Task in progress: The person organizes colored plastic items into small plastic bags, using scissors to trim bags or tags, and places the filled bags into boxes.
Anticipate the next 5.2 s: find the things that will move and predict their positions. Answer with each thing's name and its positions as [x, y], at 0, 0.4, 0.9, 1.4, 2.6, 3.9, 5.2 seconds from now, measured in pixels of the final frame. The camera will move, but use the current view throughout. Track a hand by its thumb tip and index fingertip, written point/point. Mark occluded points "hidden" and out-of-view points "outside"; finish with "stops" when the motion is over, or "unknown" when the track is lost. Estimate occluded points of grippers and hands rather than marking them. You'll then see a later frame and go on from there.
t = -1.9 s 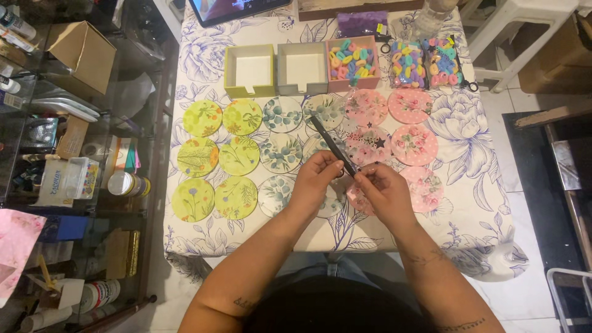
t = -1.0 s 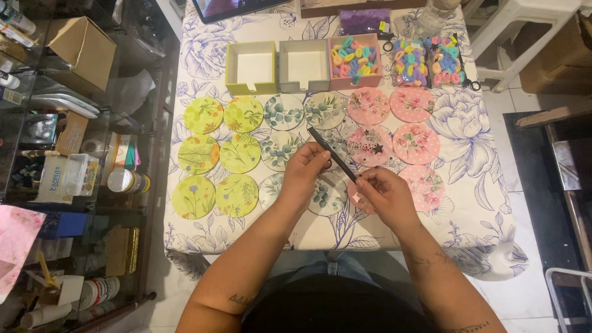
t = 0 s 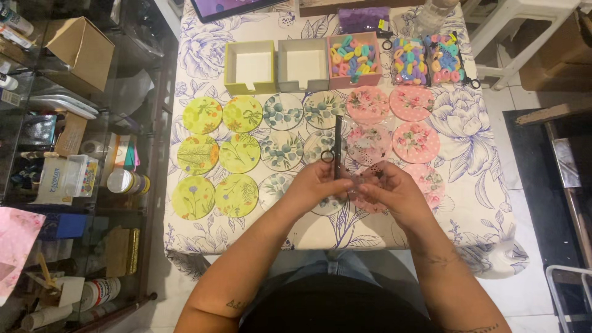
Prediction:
empty clear star-print zip pouch: [363, 154] [363, 151] [355, 155] [358, 173] [358, 185] [357, 207] [350, 207]
left hand: [353, 186]/[348, 177] [351, 182]/[346, 181] [349, 183]/[344, 193] [352, 185]/[344, 207] [353, 189]/[348, 208] [355, 195]/[356, 210] [347, 174]/[348, 173]
right hand: [358, 188]/[361, 174] [362, 184]/[363, 194] [368, 184]/[360, 200] [356, 190]/[363, 212] [373, 183]/[373, 205] [369, 184]/[371, 209] [369, 180]/[370, 199]

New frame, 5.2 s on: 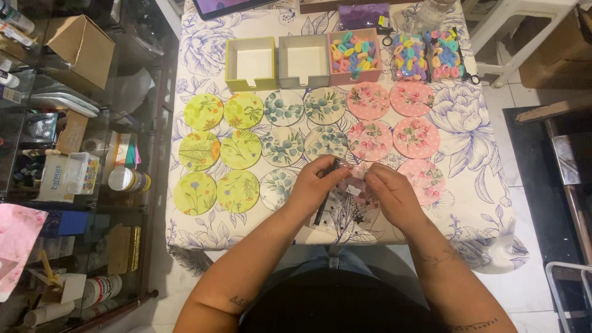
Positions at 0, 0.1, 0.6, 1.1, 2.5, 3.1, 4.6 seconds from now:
empty clear star-print zip pouch: [350, 202] [350, 201] [352, 211] [337, 184] [343, 187] [346, 189] [340, 196]
left hand: [347, 169]/[347, 168] [349, 168]/[348, 165] [356, 184]/[356, 175] [326, 156]/[327, 151] [337, 180]/[348, 186] [331, 181]/[329, 181] [321, 172]/[317, 170]
right hand: [369, 175]/[370, 194] [367, 175]/[370, 196] [362, 179]/[369, 201] [343, 204]/[339, 196] [345, 184]/[335, 187] [348, 187]/[347, 194] [347, 200]/[350, 203]

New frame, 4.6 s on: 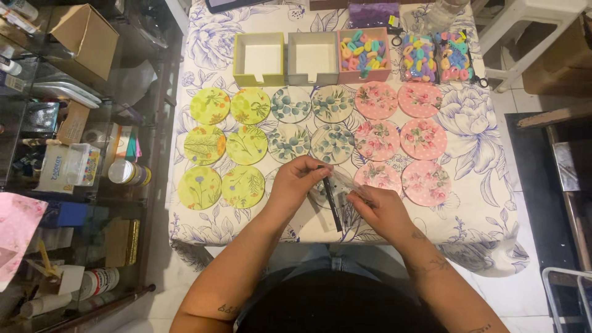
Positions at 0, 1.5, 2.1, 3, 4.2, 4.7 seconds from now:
empty clear star-print zip pouch: [347, 195] [333, 209] [302, 170] [203, 62] [220, 61] [220, 61]
left hand: [329, 170]/[325, 169] [325, 232]/[329, 224] [278, 173]/[293, 176] [181, 72]/[193, 66] [223, 82]/[228, 73] [362, 114]/[369, 111]
right hand: [353, 200]/[356, 202] [348, 190]/[341, 207] [322, 203]/[320, 198] [335, 175]/[331, 177] [343, 163]/[337, 166] [418, 152]/[410, 154]

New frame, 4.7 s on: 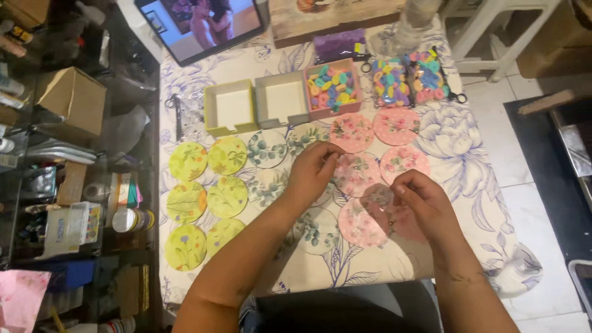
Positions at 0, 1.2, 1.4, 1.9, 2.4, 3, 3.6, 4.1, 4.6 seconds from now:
zip pouch of colorful hair ties: [428, 78] [444, 95] [430, 139] [329, 247] [325, 261] [320, 257] [318, 261] [312, 262] [304, 256]
left hand: [335, 156]/[342, 153] [443, 119]/[468, 101] [424, 151]/[437, 128] [310, 238]/[320, 222] [309, 234]/[308, 224] [306, 231]/[305, 229] [300, 238]/[300, 236] [294, 240]/[294, 238] [282, 235]/[282, 235]
right hand: [399, 188]/[392, 190] [427, 171]/[420, 174] [422, 175]/[417, 176] [342, 234]/[330, 198] [311, 233]/[308, 224] [309, 237]/[313, 230] [312, 242]/[317, 238] [311, 246]/[316, 241] [316, 248]/[320, 243]

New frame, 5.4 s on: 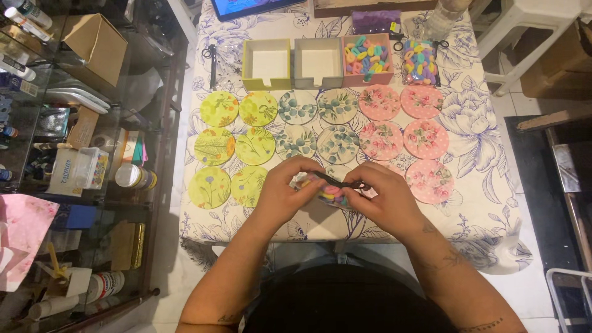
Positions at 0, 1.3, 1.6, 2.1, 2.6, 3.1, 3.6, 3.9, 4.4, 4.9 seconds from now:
left hand: [324, 182]/[322, 171] [340, 192]/[336, 188] [338, 192]/[335, 188] [335, 189]/[333, 185] [331, 188]/[328, 184] [327, 187]/[326, 184] [323, 186]/[322, 184] [320, 185]/[317, 183] stops
right hand: [345, 189]/[345, 183] [348, 194]/[348, 189] [350, 193]/[352, 190] [351, 192]/[353, 189] [356, 191]/[356, 187] [359, 190]/[360, 188] [365, 191]/[366, 188] stops

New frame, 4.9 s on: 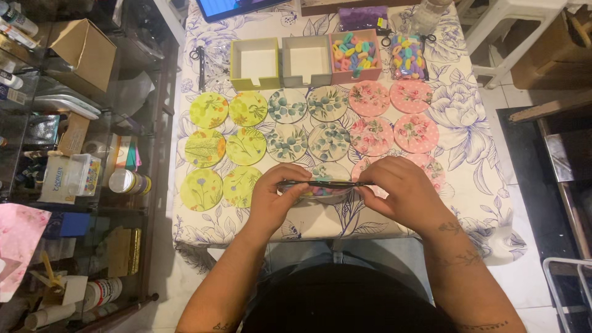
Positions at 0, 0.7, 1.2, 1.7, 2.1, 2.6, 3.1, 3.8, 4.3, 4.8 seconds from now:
zip pouch of colorful hair ties: [326, 187] [329, 186] [333, 183] [329, 183] [328, 181] [323, 167] [333, 168] [331, 29] [297, 39] [298, 40]
left hand: [309, 184]/[305, 181] [315, 187]/[310, 172] [329, 199]/[314, 169] [295, 170]/[310, 158] [310, 183]/[309, 153] [294, 160]/[298, 144] [318, 166]/[317, 135] [256, 49]/[274, 50] [272, 22]/[284, 13] [278, 21]/[282, 17]
right hand: [359, 184]/[357, 181] [353, 198]/[345, 162] [355, 195]/[350, 159] [353, 195]/[343, 169] [351, 195]/[343, 167] [374, 173]/[349, 161] [361, 158]/[350, 148] [351, 31]/[352, 14] [314, 44]/[299, 34] [313, 40]/[302, 19]

